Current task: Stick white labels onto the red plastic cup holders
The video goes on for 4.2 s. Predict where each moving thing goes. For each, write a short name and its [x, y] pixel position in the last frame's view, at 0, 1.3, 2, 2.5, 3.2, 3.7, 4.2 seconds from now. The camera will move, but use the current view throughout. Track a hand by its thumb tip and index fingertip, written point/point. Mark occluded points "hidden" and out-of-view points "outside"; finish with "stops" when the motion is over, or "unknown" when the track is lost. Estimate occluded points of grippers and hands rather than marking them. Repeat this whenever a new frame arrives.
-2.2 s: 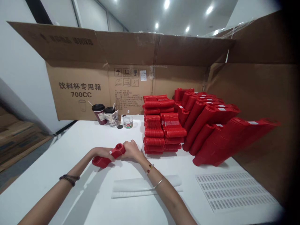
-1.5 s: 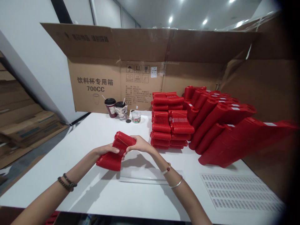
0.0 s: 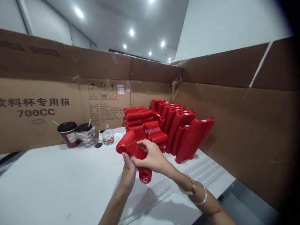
bundle of red plastic cup holders: [135, 154] [152, 121] [152, 122] [154, 125] stops
left hand: [123, 151]/[138, 143] [108, 142]/[114, 140] [108, 141]/[114, 139] [110, 141]/[116, 140] [129, 145]/[128, 145] [161, 168]/[154, 163] [160, 174]/[157, 170]
right hand: [131, 161]/[135, 146] [146, 123]/[154, 119] [147, 119]/[154, 114] [157, 132]/[157, 123] [162, 151]/[157, 156] unknown

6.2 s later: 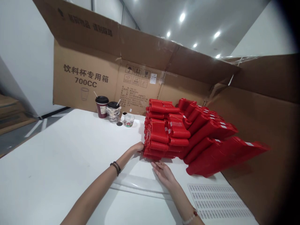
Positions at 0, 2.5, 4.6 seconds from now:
tall stack of red cup holder bundles: [156, 140] [150, 137] [110, 142]
left hand: [149, 146]/[148, 148] [145, 143]/[144, 147] [104, 135]/[106, 137]
right hand: [156, 165]/[158, 161] [154, 160]/[153, 156] [138, 190]/[143, 168]

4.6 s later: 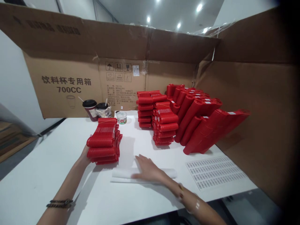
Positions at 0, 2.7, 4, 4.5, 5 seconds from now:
bundle of red plastic cup holders: [165, 112] hidden [137, 156] stops
short stack of red cup holder bundles: [165, 126] hidden [140, 177] [139, 174] [139, 174]

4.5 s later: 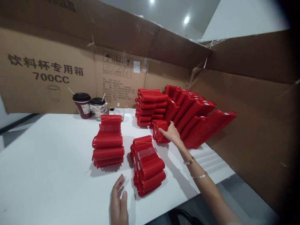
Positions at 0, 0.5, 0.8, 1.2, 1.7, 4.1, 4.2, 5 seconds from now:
bundle of red plastic cup holders: [160, 128] [160, 129] [162, 132] [164, 136] [176, 151] [198, 164] [201, 165] [199, 163]
bundle of red plastic cup holders: [161, 136] [162, 137] [163, 140] [165, 145] [175, 161] [201, 172] [205, 173] [210, 174]
left hand: [124, 188]/[123, 178] [127, 187]/[127, 180] [128, 187]/[128, 182] [130, 187]/[128, 182] [131, 186]/[128, 182] unknown
right hand: [160, 128]/[171, 121] [156, 132]/[167, 121] [159, 136]/[168, 123] [161, 141]/[172, 127] [173, 156]/[182, 138] [203, 163]/[196, 164] unknown

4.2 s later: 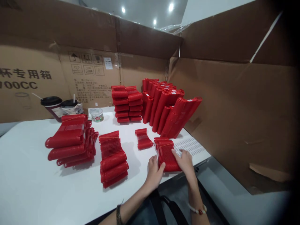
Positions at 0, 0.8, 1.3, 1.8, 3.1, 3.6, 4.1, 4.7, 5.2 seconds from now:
bundle of red plastic cup holders: [167, 154] [163, 152] [163, 152] [165, 151] [157, 148] [150, 139] [150, 136] [137, 130] [137, 128]
bundle of red plastic cup holders: [165, 161] [155, 158] stops
left hand: [163, 163]/[159, 157] [142, 194]/[146, 194] [141, 193]/[145, 192] [143, 193]/[146, 192] [139, 174]/[142, 163] [136, 157]/[146, 155] [138, 160]/[148, 158] [142, 183]/[146, 185] [143, 183]/[146, 184]

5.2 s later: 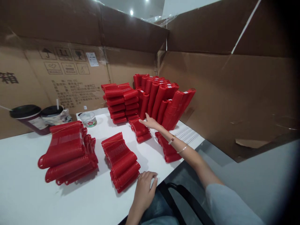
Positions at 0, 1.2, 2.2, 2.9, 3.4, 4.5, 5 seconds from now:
bundle of red plastic cup holders: [119, 154] [119, 154] [119, 154] [119, 154] [119, 154] [118, 153] [138, 123]
bundle of red plastic cup holders: [139, 127] [146, 129] [139, 131] stops
bundle of red plastic cup holders: [168, 148] [168, 148] [168, 148] [163, 136] [137, 122] [135, 131] [135, 131]
left hand: [156, 178]/[159, 178] [157, 179]/[159, 178] [156, 179]/[159, 178] [157, 179]/[159, 178] [156, 179]/[158, 178] [155, 184]/[156, 170] [156, 182]/[158, 180]

